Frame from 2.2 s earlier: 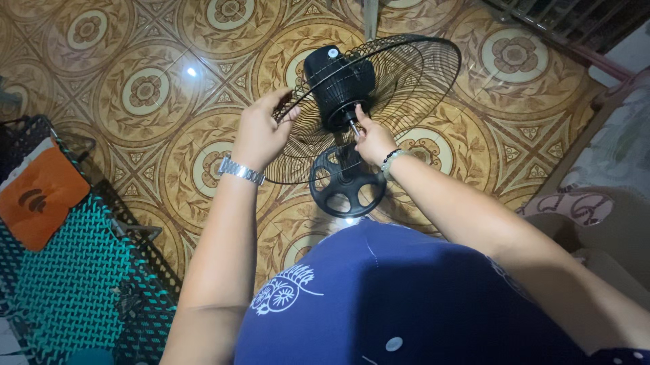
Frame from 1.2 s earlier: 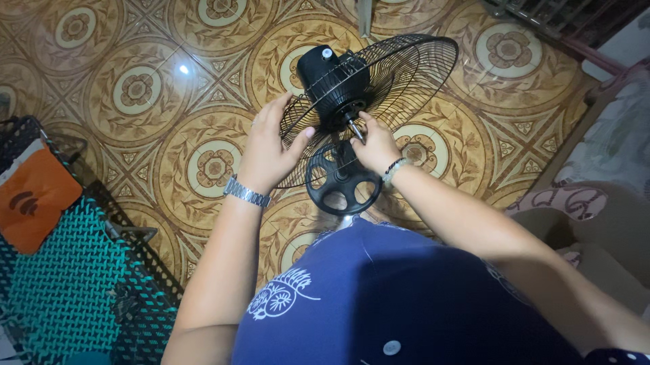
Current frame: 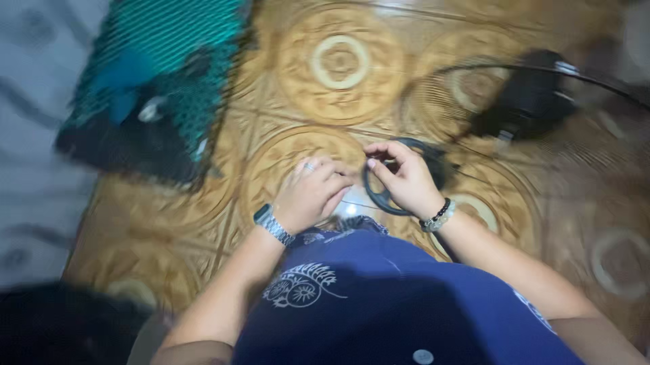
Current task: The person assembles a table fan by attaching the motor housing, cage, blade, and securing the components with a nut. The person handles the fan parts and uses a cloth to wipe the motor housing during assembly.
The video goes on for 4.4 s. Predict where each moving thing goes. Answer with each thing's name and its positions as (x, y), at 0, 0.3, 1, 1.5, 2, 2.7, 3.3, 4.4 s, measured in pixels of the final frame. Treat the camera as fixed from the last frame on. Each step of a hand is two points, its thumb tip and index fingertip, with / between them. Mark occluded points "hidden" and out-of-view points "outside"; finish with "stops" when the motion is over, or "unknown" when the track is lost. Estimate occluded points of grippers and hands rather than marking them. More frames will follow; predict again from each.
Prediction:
white plastic ring nut: (148, 112) (148, 112) (148, 112) (148, 112) (141, 161) (127, 154) (164, 132) (536, 291)
left hand: (344, 192)/(350, 185) (228, 221)/(230, 214) (125, 213)/(125, 210) (124, 186)/(127, 185) (154, 179)/(160, 170) (129, 165)/(118, 154) (102, 150)/(99, 114) (529, 291)/(544, 280)
right hand: (370, 166)/(368, 153) (259, 189)/(254, 178) (155, 178)/(151, 173) (136, 157)/(130, 155) (121, 140)/(115, 139) (117, 150)/(115, 137) (117, 144)/(120, 109) (526, 318)/(596, 304)

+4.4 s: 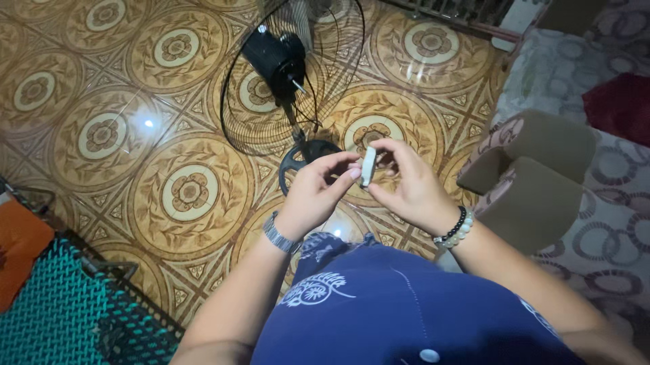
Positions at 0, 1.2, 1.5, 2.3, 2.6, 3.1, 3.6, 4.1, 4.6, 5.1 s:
white plastic ring nut: (368, 166) (334, 128) (330, 124) (326, 117) (328, 116) (320, 121) (316, 127) stops
left hand: (356, 174)/(359, 159) (345, 145)/(336, 120) (339, 153)/(324, 130) (331, 157)/(324, 131) (330, 152)/(322, 125) (333, 157)/(322, 122) (311, 140)/(315, 141) (308, 132)/(316, 135) (307, 134)/(311, 143) (314, 133)/(301, 144)
right hand: (370, 185)/(374, 144) (340, 128)/(334, 132) (339, 117)/(334, 124) (335, 119)/(328, 122) (330, 117)/(331, 118) (331, 123)/(329, 124) (330, 132)/(328, 126) (330, 140)/(325, 122) (333, 144)/(325, 126) (334, 147)/(323, 120)

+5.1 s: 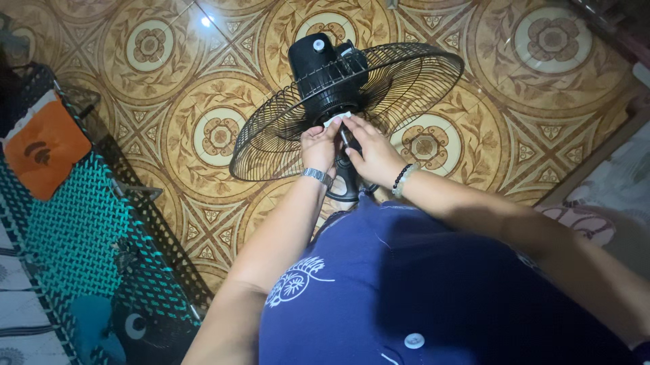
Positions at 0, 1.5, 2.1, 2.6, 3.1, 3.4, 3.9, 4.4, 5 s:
white plastic ring nut: (337, 120) (322, 122) (330, 123) (330, 129) stops
left hand: (338, 120)/(323, 125) (317, 137)/(322, 127) (323, 142)/(317, 127) (335, 149)/(327, 131) (337, 158)/(330, 138) (329, 158)/(315, 136) (334, 157)/(320, 131) stops
right hand: (350, 151)/(346, 117) (332, 156)/(330, 123) (341, 158)/(333, 129) (357, 159)/(342, 122) (366, 147)/(340, 125) (368, 145)/(349, 121) (366, 152)/(347, 123) (358, 148)/(327, 127) (365, 157)/(353, 134)

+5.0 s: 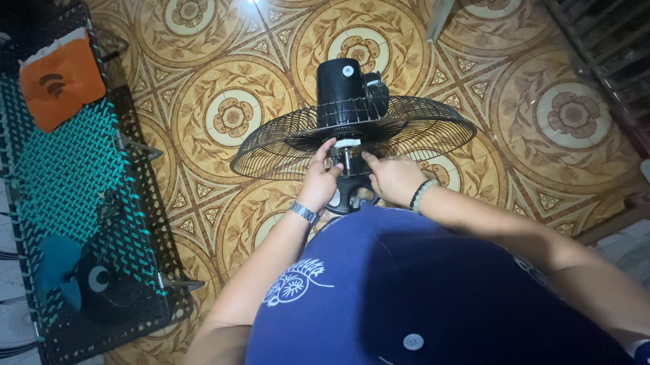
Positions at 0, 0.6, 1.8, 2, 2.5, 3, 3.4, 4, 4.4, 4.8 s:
right hand: (372, 177)/(365, 152) (370, 168)/(366, 147) (369, 168)/(360, 140) (366, 166)/(349, 138) (369, 168)/(357, 136) (367, 170)/(351, 141) (380, 166)/(370, 139) (380, 159)/(375, 139) (366, 160)/(345, 132) (382, 176)/(373, 144)

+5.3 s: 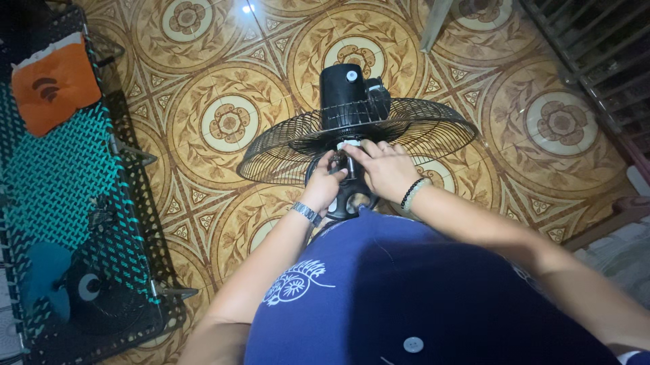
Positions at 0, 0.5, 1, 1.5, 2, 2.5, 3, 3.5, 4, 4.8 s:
left hand: (345, 172)/(336, 152) (337, 144)/(350, 153) (351, 158)/(343, 150) (337, 155)/(345, 154) (335, 161)/(338, 154) (341, 150)/(345, 149) (341, 154)/(344, 149) (347, 143)/(358, 147) (349, 158)/(344, 151) (364, 168)/(363, 150)
right hand: (368, 169)/(346, 147) (361, 152)/(359, 154) (360, 160)/(356, 161) (353, 155)/(354, 167) (375, 156)/(368, 160) (353, 148)/(370, 163) (369, 144)/(366, 147) (353, 140)/(361, 152) (367, 152)/(362, 160) (364, 149)/(357, 156)

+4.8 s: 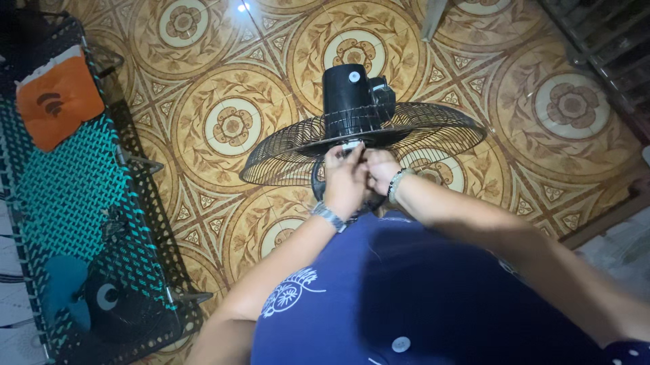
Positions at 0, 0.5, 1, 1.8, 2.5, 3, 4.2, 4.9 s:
white plastic ring nut: (351, 146) (347, 146) (352, 147) (363, 146) (367, 146) stops
left hand: (358, 167)/(356, 149) (337, 152)/(349, 154) (349, 147)/(352, 156) (354, 160)/(355, 149) (355, 155)/(362, 154) (362, 150)/(365, 155) (352, 148)/(363, 154) (357, 145)/(372, 158)
right hand: (357, 148)/(351, 155) (361, 143)/(353, 153) (367, 148)/(355, 158) (378, 146)/(365, 153) (381, 145)/(369, 154) (380, 149)/(374, 149) (383, 140)/(371, 157) (382, 145)/(373, 159)

